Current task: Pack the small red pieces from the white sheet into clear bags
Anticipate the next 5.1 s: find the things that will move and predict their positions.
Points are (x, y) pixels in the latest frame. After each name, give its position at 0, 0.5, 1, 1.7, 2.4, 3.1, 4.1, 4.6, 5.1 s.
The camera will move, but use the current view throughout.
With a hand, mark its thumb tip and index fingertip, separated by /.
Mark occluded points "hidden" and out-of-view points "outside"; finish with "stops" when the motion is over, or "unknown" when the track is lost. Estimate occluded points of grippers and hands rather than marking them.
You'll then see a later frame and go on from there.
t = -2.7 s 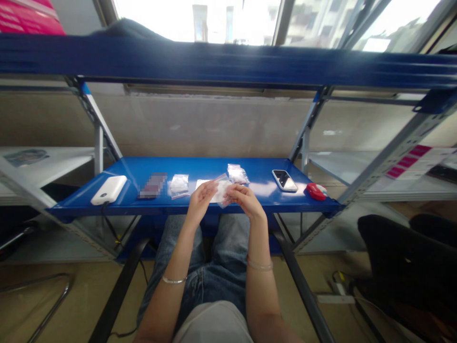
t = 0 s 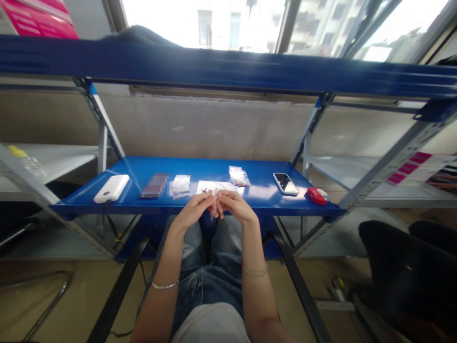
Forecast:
small clear zip bag: (215, 203) (211, 202) (215, 203) (212, 195) (208, 194) (210, 192) (200, 194) (199, 189) (210, 189)
left hand: (218, 197)/(215, 211) (207, 188)/(202, 200) (213, 197)/(219, 195) (204, 196)/(214, 187) (205, 197)/(211, 194) (205, 197)/(211, 188) (193, 192)/(200, 190) (198, 193)/(204, 186) (196, 195)/(190, 201)
right hand: (216, 195)/(216, 205) (215, 190)/(219, 199) (215, 191)/(220, 200) (211, 183)/(205, 189) (207, 187)/(206, 189) (209, 188)/(209, 189) (187, 198)/(209, 183) (188, 198)/(210, 179) (203, 189)/(220, 181)

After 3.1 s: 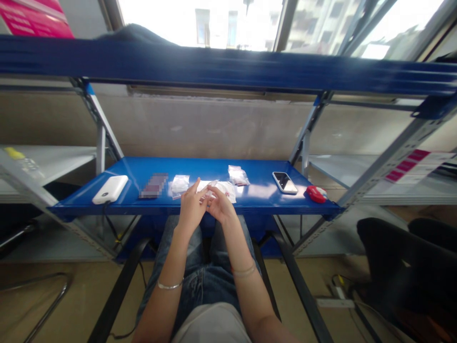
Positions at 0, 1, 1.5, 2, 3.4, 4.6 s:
small clear zip bag: (209, 191) (199, 194) (198, 189) (209, 189) (243, 188) (214, 185)
handful of small red pieces: hidden (195, 199) (195, 200) (195, 204) (200, 186) hidden
left hand: (204, 197)/(210, 188) (192, 192)/(199, 189) (198, 193)/(203, 186) (195, 195)/(189, 201) (191, 176)/(201, 184) (215, 183)/(215, 184)
right hand: (208, 188)/(208, 189) (186, 198)/(208, 183) (187, 198)/(209, 178) (202, 189)/(219, 181) (246, 186)/(248, 186) (210, 197)/(215, 183)

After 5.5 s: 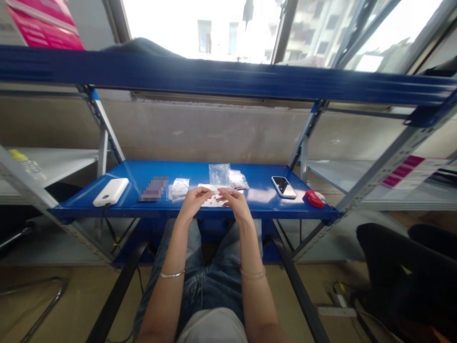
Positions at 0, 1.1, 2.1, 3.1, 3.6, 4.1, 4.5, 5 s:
small clear zip bag: (219, 176) (214, 178) (215, 179) (211, 179) (208, 180) (188, 184) (177, 192) (178, 191)
left hand: (214, 193)/(212, 194) (211, 193)/(210, 194) (215, 194)/(215, 196) (209, 190)/(212, 198) (205, 192)/(206, 196) (187, 191)/(188, 197) (175, 201)/(173, 203) (175, 198)/(172, 196)
right hand: (221, 191)/(218, 191) (223, 191)/(221, 194) (220, 194)/(220, 196) (209, 193)/(211, 196) (210, 193)/(207, 193) (202, 197)/(207, 188) (171, 221)/(174, 207) (173, 213)/(175, 200)

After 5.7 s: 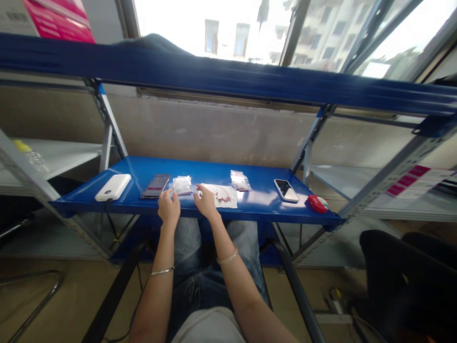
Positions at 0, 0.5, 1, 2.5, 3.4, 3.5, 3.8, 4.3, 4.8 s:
small clear zip bag: (240, 180) (239, 180) (242, 183) (223, 197) (221, 203) (221, 203) (221, 203) (218, 202) (212, 197)
left hand: (174, 192)/(173, 188) (224, 199)/(226, 194) (221, 194)/(219, 186) (224, 197)/(225, 192) (220, 194)/(216, 203) (223, 196)/(218, 204) (221, 194)/(218, 204) (216, 194)/(214, 203) (208, 191)/(206, 196)
right hand: (196, 194)/(196, 184) (243, 189)/(244, 186) (248, 191)/(244, 191) (226, 191)/(223, 197) (218, 195)/(219, 202) stops

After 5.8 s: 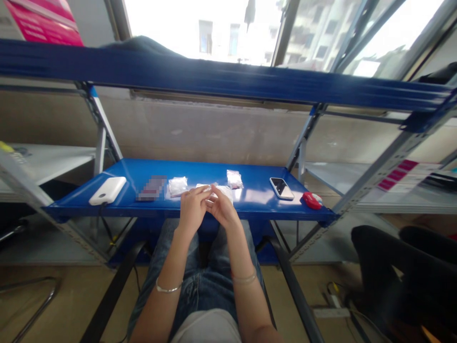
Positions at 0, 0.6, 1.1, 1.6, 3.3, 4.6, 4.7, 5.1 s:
small clear zip bag: (211, 195) (209, 197) (210, 197) (218, 196) (217, 199) (239, 197) (239, 196) (232, 196)
handful of small red pieces: hidden hidden hidden (218, 200) (207, 209) (221, 197) (222, 197) hidden
left hand: (203, 197)/(215, 191) (208, 198)/(209, 197) (208, 201)/(212, 190) (206, 196)/(209, 195) (210, 199)/(210, 198) (223, 187)/(221, 188) (222, 186)/(220, 187) (228, 181)/(229, 188)
right hand: (211, 185)/(207, 189) (208, 191)/(209, 191) (211, 189)/(211, 189) (219, 188)/(221, 188) (224, 187)/(234, 185) (246, 193)/(243, 190) (246, 191)/(242, 189) (242, 185)/(238, 183)

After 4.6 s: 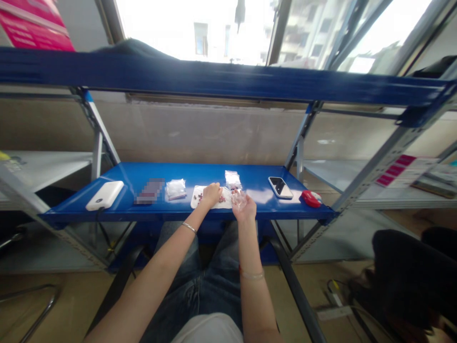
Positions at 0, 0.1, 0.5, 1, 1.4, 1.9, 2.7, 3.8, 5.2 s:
small clear zip bag: (238, 198) (237, 197) (230, 197) (213, 203) (209, 209) (199, 205) (196, 210) (210, 182) (211, 181)
left hand: (222, 188)/(219, 190) (221, 187)/(219, 188) (226, 182)/(228, 189) (214, 194)/(213, 196) (207, 190)/(206, 193) (194, 186)/(194, 189) (191, 188)/(192, 189) (205, 196)/(205, 197) (203, 197)/(200, 196)
right hand: (244, 193)/(242, 190) (244, 192)/(241, 190) (240, 186)/(236, 183) (220, 188)/(216, 189) (215, 190)/(211, 195) (207, 199)/(206, 209) (208, 213)/(209, 216) (220, 195)/(220, 197) (217, 196)/(218, 198)

